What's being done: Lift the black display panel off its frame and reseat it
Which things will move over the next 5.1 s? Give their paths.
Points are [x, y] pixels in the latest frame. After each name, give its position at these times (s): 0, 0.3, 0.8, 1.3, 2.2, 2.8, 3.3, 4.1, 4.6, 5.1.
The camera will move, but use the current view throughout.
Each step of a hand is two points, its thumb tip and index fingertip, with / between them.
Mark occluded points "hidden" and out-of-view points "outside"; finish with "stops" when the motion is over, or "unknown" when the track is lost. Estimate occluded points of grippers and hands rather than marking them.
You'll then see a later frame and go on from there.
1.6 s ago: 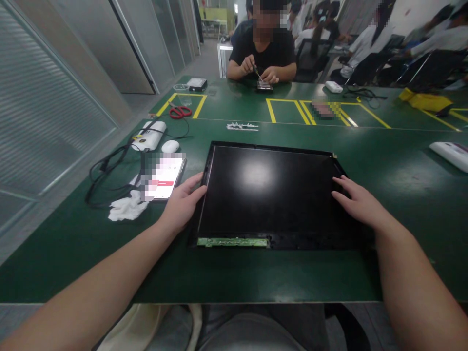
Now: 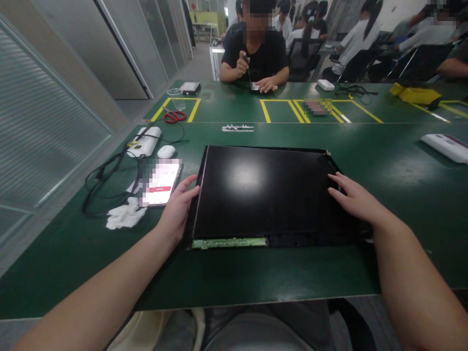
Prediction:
black display panel: [273, 191] [273, 191] [272, 189] [272, 190] [273, 190] [273, 190] [273, 190] [278, 179] [283, 170] [285, 167]
left hand: [202, 189]/[197, 176] [205, 191]/[198, 177] [216, 195]/[207, 181] [213, 192]/[215, 188] [216, 194]/[216, 192] [218, 195]/[218, 190] [221, 199]/[219, 191] [217, 202]/[215, 185] [211, 208]/[210, 188] [208, 209]/[207, 187]
right hand: [326, 188]/[324, 175] [327, 188]/[325, 176] [328, 187]/[324, 175] [328, 187]/[325, 175] [327, 188]/[326, 176] [326, 189]/[325, 177] [327, 188]/[325, 177] [355, 172]/[351, 175] [385, 173]/[369, 172] [365, 162]/[349, 162]

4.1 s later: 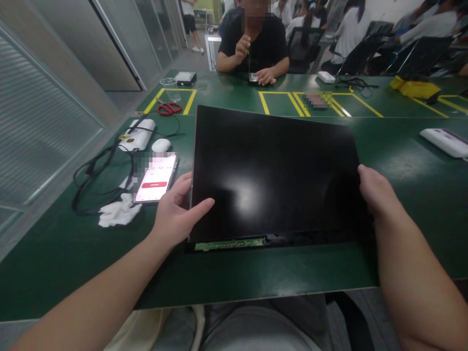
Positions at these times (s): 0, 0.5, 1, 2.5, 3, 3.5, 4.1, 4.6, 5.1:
black display panel: [278, 174] [284, 164] [286, 160] hidden [385, 155] [380, 152] [372, 150] [367, 149] [366, 146]
left hand: [216, 198]/[213, 180] [209, 204]/[208, 183] [206, 205]/[205, 181] [188, 171]/[214, 175] [196, 176]/[217, 180] [203, 180]/[221, 186] [207, 184]/[222, 188] [210, 186]/[223, 189] [213, 187]/[224, 190]
right hand: [356, 166]/[351, 169] [385, 168]/[369, 166] [366, 156]/[349, 156] unknown

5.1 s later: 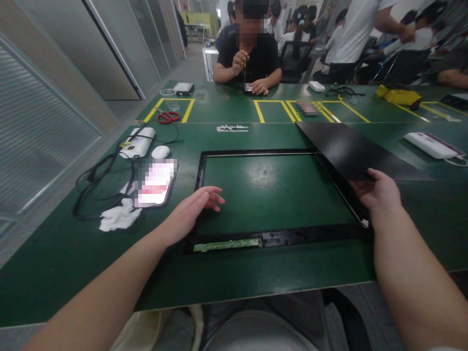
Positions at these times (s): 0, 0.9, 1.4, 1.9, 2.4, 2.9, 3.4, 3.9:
black display panel: [354, 149] [348, 151] [321, 154] [282, 172] [255, 178] [242, 189] [246, 188] [263, 190]
left hand: [211, 190]/[222, 193] [204, 184]/[211, 183] [160, 168]/[194, 168] [175, 179]/[186, 169] [178, 187]/[188, 161] [170, 184]/[161, 174] [170, 177]/[172, 174] [199, 185]/[198, 183]
right hand: [366, 173]/[368, 169] [380, 168]/[389, 171] [376, 171]/[382, 170] [368, 179]/[374, 175] [337, 180]/[331, 171] [337, 173]/[334, 168] [354, 165]/[334, 170] [371, 167]/[343, 170]

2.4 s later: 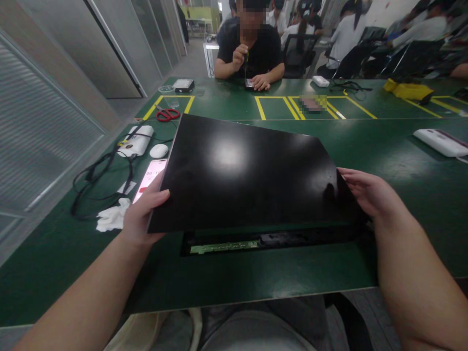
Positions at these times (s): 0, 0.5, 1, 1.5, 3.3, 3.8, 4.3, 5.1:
black display panel: [254, 177] [241, 189] [245, 188] [262, 191] [273, 192] stops
left hand: [172, 188]/[184, 160] [165, 185]/[156, 174] [166, 177]/[169, 174] [195, 185]/[195, 183] [207, 194]/[213, 191] [207, 195]/[213, 188] [206, 193]/[210, 180] [206, 192]/[209, 180]
right hand: [341, 180]/[334, 171] [341, 173]/[337, 167] [359, 164]/[338, 169] [378, 166]/[347, 169] unknown

